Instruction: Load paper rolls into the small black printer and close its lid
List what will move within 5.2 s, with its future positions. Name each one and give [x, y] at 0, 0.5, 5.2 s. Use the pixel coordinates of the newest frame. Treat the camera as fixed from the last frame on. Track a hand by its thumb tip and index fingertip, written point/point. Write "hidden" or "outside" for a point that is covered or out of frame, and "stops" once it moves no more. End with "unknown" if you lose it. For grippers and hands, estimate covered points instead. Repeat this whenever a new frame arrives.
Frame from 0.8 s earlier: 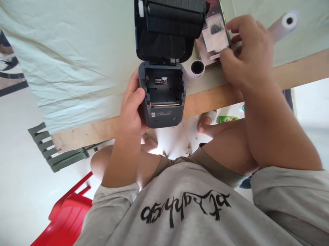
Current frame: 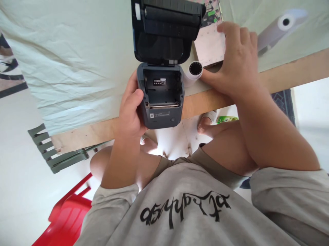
smartphone: [210, 33] [218, 62] [218, 62]
right hand: [200, 76]/[217, 31] [211, 66]/[223, 20] [237, 86]/[233, 54]

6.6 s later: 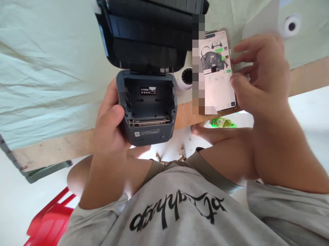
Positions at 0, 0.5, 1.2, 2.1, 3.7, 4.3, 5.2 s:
smartphone: [216, 70] [216, 70] [216, 70] [216, 72] [216, 67] [205, 46] outside
right hand: [238, 81]/[231, 52] [219, 95]/[218, 58] [248, 87]/[231, 70] [229, 101]/[228, 62] [205, 97]/[221, 57] [195, 76]/[208, 30] [190, 93]/[176, 72]

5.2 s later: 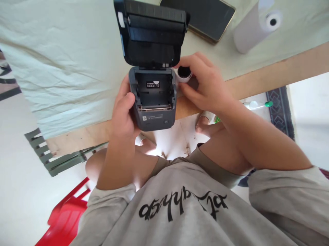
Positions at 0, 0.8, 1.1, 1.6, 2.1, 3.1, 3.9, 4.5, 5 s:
paper roll with wide black core: [184, 74] [198, 74] [202, 66] [205, 66] [189, 78] [156, 101] hidden hidden hidden
left hand: [127, 92]/[139, 72] [127, 91]/[141, 72] [128, 91]/[140, 72] [129, 93]/[139, 73] [130, 94]/[140, 73] [155, 113]/[140, 74] [148, 104]/[140, 76] [121, 90]/[143, 83] [124, 85]/[140, 83]
right hand: [187, 84]/[173, 66] [199, 65]/[198, 56] [206, 58]/[200, 57] [204, 53]/[201, 50] unknown

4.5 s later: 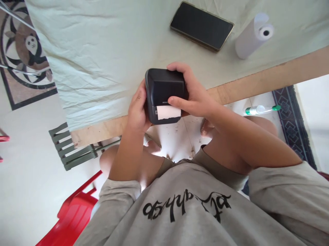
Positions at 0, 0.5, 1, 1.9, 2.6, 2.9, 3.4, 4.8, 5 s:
paper roll with wide black core: hidden hidden [165, 92] [172, 96] [202, 64] stops
paper roll with narrow core: [253, 39] [253, 39] [253, 39] [253, 39] [253, 39] [253, 39] [269, 27] [170, 82] [164, 87]
left hand: [139, 88]/[155, 83] [141, 84]/[153, 83] [146, 85]/[155, 77] [153, 89]/[161, 84] [151, 89]/[159, 83] [150, 88]/[158, 83] [153, 88]/[158, 81] [152, 90]/[158, 81] [152, 89]/[157, 84]
right hand: [169, 100]/[166, 70] [170, 107]/[165, 70] [178, 79]/[183, 60] [180, 101]/[173, 83] [196, 78]/[199, 58] [258, 48]/[279, 10] [267, 39]/[285, 2] [174, 87]/[169, 81] [170, 85]/[171, 90]

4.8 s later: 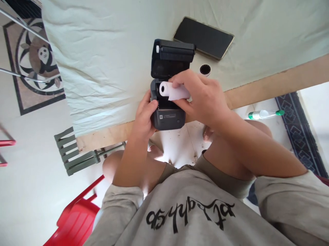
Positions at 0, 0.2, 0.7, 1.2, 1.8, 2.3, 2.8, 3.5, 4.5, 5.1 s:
paper roll with narrow core: [175, 90] [168, 94] [170, 105] hidden hidden hidden hidden [170, 102] [258, 57] [245, 63]
left hand: [157, 97]/[162, 89] [157, 97]/[162, 92] [169, 113]/[161, 90] [165, 111]/[159, 88] [153, 100]/[161, 91] [144, 93]/[158, 94] [142, 92]/[157, 93] [157, 101]/[161, 90] [157, 96]/[161, 87] [158, 96]/[162, 87]
right hand: [179, 95]/[174, 90] [174, 93]/[175, 97] [190, 87]/[193, 65] [177, 106]/[172, 87] [174, 108]/[171, 89] [177, 109]/[172, 89] [176, 111]/[175, 91] [175, 96]/[172, 96] [240, 70]/[248, 55] [210, 84]/[209, 53]

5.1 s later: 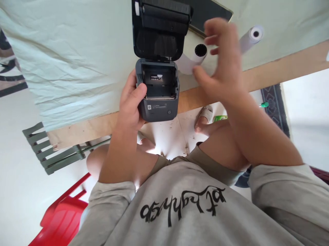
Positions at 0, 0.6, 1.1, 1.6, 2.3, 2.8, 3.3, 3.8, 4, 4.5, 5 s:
paper roll with wide black core: [197, 56] [201, 55] [204, 55] [201, 62] [189, 61] [159, 73] [160, 83] [162, 94] hidden hidden hidden
left hand: [145, 80]/[150, 69] [145, 82]/[149, 70] [145, 82]/[148, 69] [145, 81]/[148, 71] [143, 82]/[147, 69] [143, 85]/[147, 70] [143, 84]/[147, 70] [159, 110]/[146, 71] [161, 107]/[147, 71] [152, 100]/[147, 71] [137, 77]/[144, 61]

